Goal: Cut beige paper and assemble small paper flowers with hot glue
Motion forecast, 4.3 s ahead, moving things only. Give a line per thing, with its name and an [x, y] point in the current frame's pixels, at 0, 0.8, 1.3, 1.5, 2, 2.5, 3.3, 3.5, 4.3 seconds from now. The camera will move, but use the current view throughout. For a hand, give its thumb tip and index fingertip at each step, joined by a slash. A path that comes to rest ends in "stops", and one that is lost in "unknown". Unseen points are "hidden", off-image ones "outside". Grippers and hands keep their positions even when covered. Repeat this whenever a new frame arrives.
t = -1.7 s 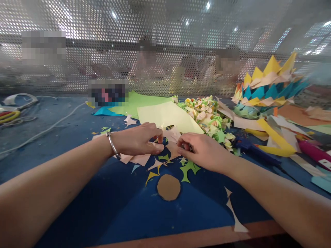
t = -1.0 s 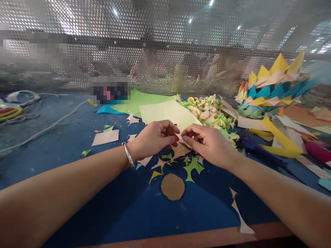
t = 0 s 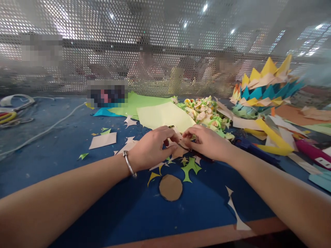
left hand: [174, 147]/[178, 145] [174, 146]/[179, 145] [180, 138]/[178, 132] [181, 140]/[180, 138] [175, 134]/[171, 133] [184, 136]/[184, 140] [181, 142]/[181, 142] [180, 144]/[179, 146] [177, 145]/[174, 149]
right hand: [183, 141]/[184, 140] [184, 142]/[185, 141] [183, 136]/[185, 136] [182, 137]/[185, 137] [183, 140]/[180, 138] [184, 139]/[186, 142] [183, 140]/[184, 143] [183, 140]/[185, 145] [183, 143]/[187, 146]

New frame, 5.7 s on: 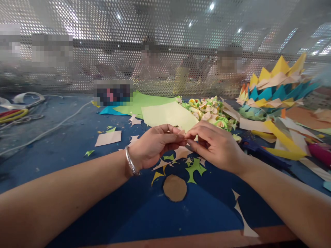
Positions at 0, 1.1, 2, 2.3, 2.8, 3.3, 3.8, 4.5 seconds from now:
small beige paper petal: [183, 136] [187, 138] [189, 141] [190, 141] [186, 137] [190, 136] [186, 138] [186, 140]
left hand: [184, 137]/[180, 135] [190, 139]/[189, 139] [193, 143]/[194, 150] [192, 144]/[189, 153] [178, 143]/[184, 145] [189, 140]/[184, 137] [187, 141]/[177, 134] [186, 144]/[178, 135]
right hand: [189, 141]/[187, 141] [189, 139]/[192, 141] [190, 139]/[194, 142] [191, 140]/[195, 143] [192, 139]/[195, 140] [194, 139]/[196, 141] [191, 141]/[193, 143] [192, 142]/[194, 144]

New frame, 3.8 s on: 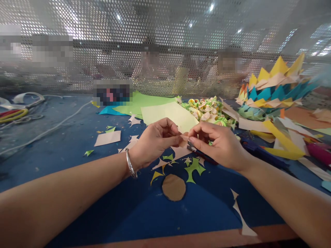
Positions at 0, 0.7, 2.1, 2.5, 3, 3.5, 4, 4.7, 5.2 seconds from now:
small beige paper petal: [185, 137] [185, 139] [184, 138] [186, 139] [186, 140] [188, 144] [188, 143] [186, 138] [184, 142]
small folded beige paper piece: hidden hidden hidden hidden [185, 145] [186, 147] [184, 146] [184, 179] [184, 179]
left hand: [186, 140]/[176, 134] [185, 143]/[177, 134] [184, 140]/[176, 135] [186, 141]/[178, 135] [185, 144]/[178, 137] [188, 142]/[190, 142] [186, 142]/[189, 144] [184, 143]/[187, 145] [181, 144]/[183, 150]
right hand: [190, 140]/[192, 142] [191, 141]/[192, 143] [191, 141]/[192, 142] [193, 141]/[195, 144] [190, 144]/[192, 146] [193, 142]/[194, 144] [193, 141]/[195, 143] [187, 141]/[191, 145] [185, 145]/[191, 149]

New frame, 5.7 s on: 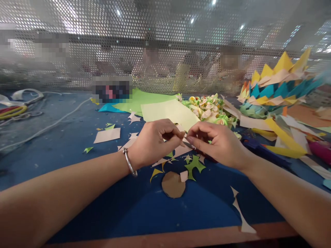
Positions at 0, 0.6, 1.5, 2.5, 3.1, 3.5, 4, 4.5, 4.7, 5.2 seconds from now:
small beige paper petal: [180, 131] [174, 130] [185, 139] [184, 137] [185, 138] [184, 137] [183, 134] [187, 132] [185, 130] [182, 127]
small folded beige paper piece: [184, 176] [182, 176] [186, 143] [185, 141] [186, 142] [185, 140] [184, 133] [187, 131] [186, 129] [182, 127]
left hand: [178, 138]/[183, 143] [171, 133]/[177, 132] [187, 140]/[186, 130] [183, 136]/[178, 131] [185, 136]/[180, 128] [187, 136]/[178, 127] [184, 136]/[175, 130] [184, 135]/[186, 136] [184, 133]/[184, 132] [183, 130]/[181, 132]
right hand: [187, 141]/[189, 144] [187, 176]/[183, 175] [192, 143]/[193, 145] [187, 140]/[192, 144] [187, 139]/[193, 144] [188, 138]/[193, 144] [190, 134]/[190, 143] [192, 129]/[193, 140] [194, 131]/[194, 139] [246, 150]/[245, 148]

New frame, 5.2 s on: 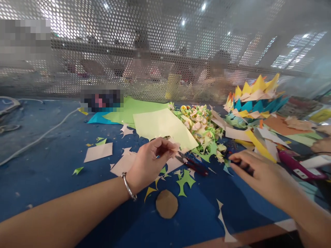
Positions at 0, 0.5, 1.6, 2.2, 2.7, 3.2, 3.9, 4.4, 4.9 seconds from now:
small beige paper petal: [175, 147] [176, 150] [184, 156] [187, 160] [187, 159] [187, 159] [184, 157] [178, 154] [180, 159]
small folded beige paper piece: [175, 150] [176, 153] [183, 159] [184, 164] [184, 163] [184, 163] [183, 160] [177, 157] [179, 162]
dark blue hot glue gun: [241, 156] [245, 158] hidden [233, 186] [232, 185] [233, 186] [236, 185] [251, 160] [245, 168]
left hand: [176, 151]/[174, 152] [177, 153]/[175, 154] [180, 159]/[181, 160] [179, 161]/[185, 162] [178, 161]/[184, 163] [180, 161]/[185, 161] [180, 158]/[178, 155] [178, 159]/[173, 150] [179, 164]/[176, 151]
right hand: [230, 165]/[229, 163] [241, 163]/[243, 158] unknown

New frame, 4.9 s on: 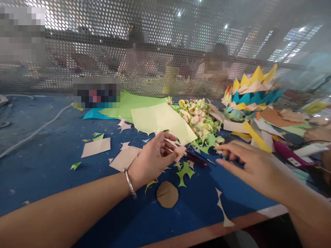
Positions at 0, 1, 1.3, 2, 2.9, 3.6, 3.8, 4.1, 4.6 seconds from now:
small beige paper petal: [180, 151] [181, 153] [180, 152] [170, 140] [172, 151] [166, 147] [162, 145] [163, 146] [167, 160]
small folded beige paper piece: [179, 154] [182, 155] [180, 153] [170, 141] [172, 152] [166, 147] [162, 146] [163, 146] [167, 161]
left hand: [179, 156]/[176, 143] [181, 156]/[180, 141] [179, 154]/[177, 142] [173, 140]/[170, 134] [173, 155]/[172, 153] [168, 148]/[166, 151] [164, 144]/[162, 148] [165, 146]/[164, 150] [154, 145]/[160, 143]

